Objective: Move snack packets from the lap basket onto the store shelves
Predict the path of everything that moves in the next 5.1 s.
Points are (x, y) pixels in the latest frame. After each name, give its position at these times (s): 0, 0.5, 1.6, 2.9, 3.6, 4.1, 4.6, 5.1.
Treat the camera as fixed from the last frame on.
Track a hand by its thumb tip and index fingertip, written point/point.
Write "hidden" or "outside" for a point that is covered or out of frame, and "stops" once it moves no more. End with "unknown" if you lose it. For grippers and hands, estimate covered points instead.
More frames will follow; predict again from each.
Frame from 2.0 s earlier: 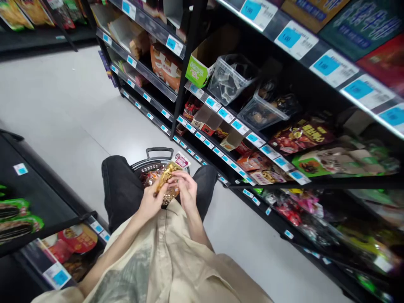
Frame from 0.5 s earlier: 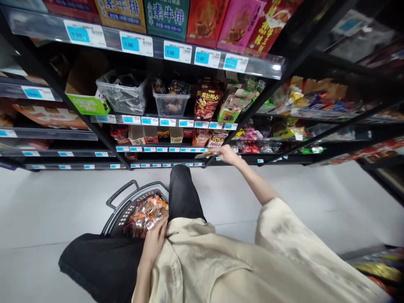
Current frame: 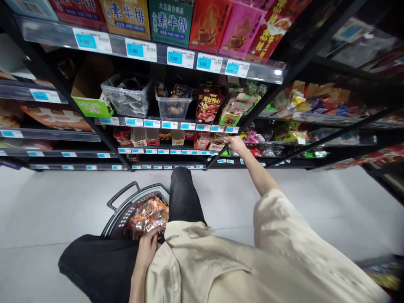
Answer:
left hand: (156, 233)/(161, 227) (156, 234)/(161, 229) (154, 231)/(158, 226) (149, 225)/(152, 218) (152, 222)/(153, 214) (150, 222)/(152, 212) (151, 224)/(153, 216) (147, 223)/(148, 210)
right hand: (230, 143)/(223, 139) (226, 143)/(221, 142) (219, 142)/(220, 141) (178, 191)/(176, 193) (179, 190)/(175, 192) (179, 190)/(176, 192) (179, 190)/(176, 192) (172, 192)/(170, 192)

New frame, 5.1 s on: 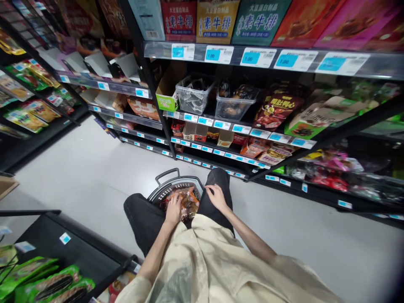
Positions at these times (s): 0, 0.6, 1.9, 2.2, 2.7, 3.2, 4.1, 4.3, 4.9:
orange and clear snack packet: (179, 200) (176, 191) (171, 199) (171, 199) (170, 201) (172, 201) (176, 200) stops
left hand: (179, 205)/(182, 195) (172, 209)/(177, 200) (166, 202)/(166, 201) (165, 203)/(166, 202) (164, 203)/(166, 203) (167, 203)/(170, 203) (172, 202)/(174, 200) stops
right hand: (207, 188)/(205, 188) (183, 198)/(183, 190) (179, 198)/(180, 202) (179, 199)/(180, 202) (179, 198)/(180, 197) (180, 198)/(180, 197) (183, 194)/(182, 192) stops

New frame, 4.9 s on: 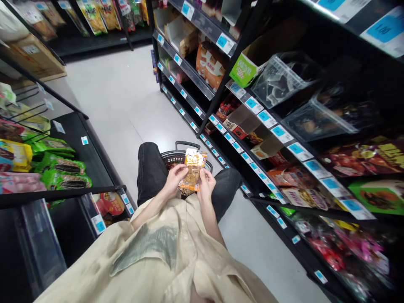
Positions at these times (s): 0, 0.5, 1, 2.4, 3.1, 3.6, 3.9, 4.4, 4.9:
orange and clear snack packet: (193, 170) (203, 167) (201, 167) (202, 167) (216, 189) (309, 187) (302, 178) (297, 177) (287, 173)
left hand: (189, 170)/(188, 168) (194, 180)/(192, 175) (193, 180)/(189, 175) (194, 191)/(204, 189) (197, 190)/(201, 181) (184, 182)/(186, 181) stops
right hand: (201, 169)/(200, 168) (210, 169)/(209, 168) (209, 169)/(208, 167) (216, 168)/(196, 164) (210, 194)/(213, 187) (298, 185)/(304, 187) (298, 180)/(302, 180) (301, 178)/(301, 178) (295, 176)/(294, 176)

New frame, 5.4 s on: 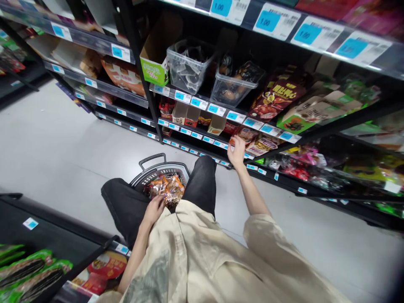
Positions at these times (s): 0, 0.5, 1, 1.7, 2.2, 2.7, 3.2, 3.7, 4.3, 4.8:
left hand: (164, 200)/(168, 197) (166, 199)/(167, 200) (163, 196)/(164, 192) (164, 188)/(168, 186) (160, 192)/(166, 191) (153, 186)/(153, 184) (164, 191)/(161, 183) (168, 194)/(161, 183) (166, 192)/(162, 185) (164, 191)/(160, 185)
right hand: (230, 145)/(230, 139) (203, 167)/(200, 163) (203, 167)/(200, 163) (194, 172)/(192, 168) (174, 184)/(177, 181) (170, 190)/(172, 185) (169, 188)/(172, 186) (167, 192)/(172, 188) (167, 190)/(170, 190) (167, 188)/(170, 190)

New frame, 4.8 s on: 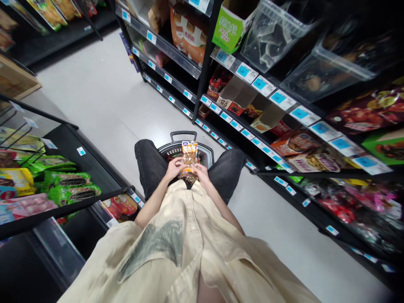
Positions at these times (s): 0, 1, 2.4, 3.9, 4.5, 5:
left hand: (187, 166)/(184, 160) (188, 166)/(185, 161) (181, 160)/(182, 158) (180, 158)/(179, 162) stops

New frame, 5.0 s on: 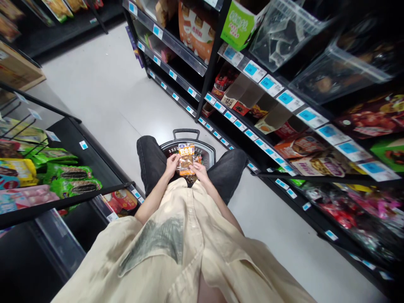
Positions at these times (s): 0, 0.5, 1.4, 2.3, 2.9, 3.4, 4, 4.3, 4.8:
left hand: (181, 154)/(181, 158) (181, 155)/(181, 157) (185, 159)/(183, 157) (186, 160)/(188, 159) (187, 160)/(189, 162) stops
right hand: (189, 166)/(189, 163) (189, 166)/(189, 163) (192, 163)/(194, 162) (195, 162)/(196, 161) stops

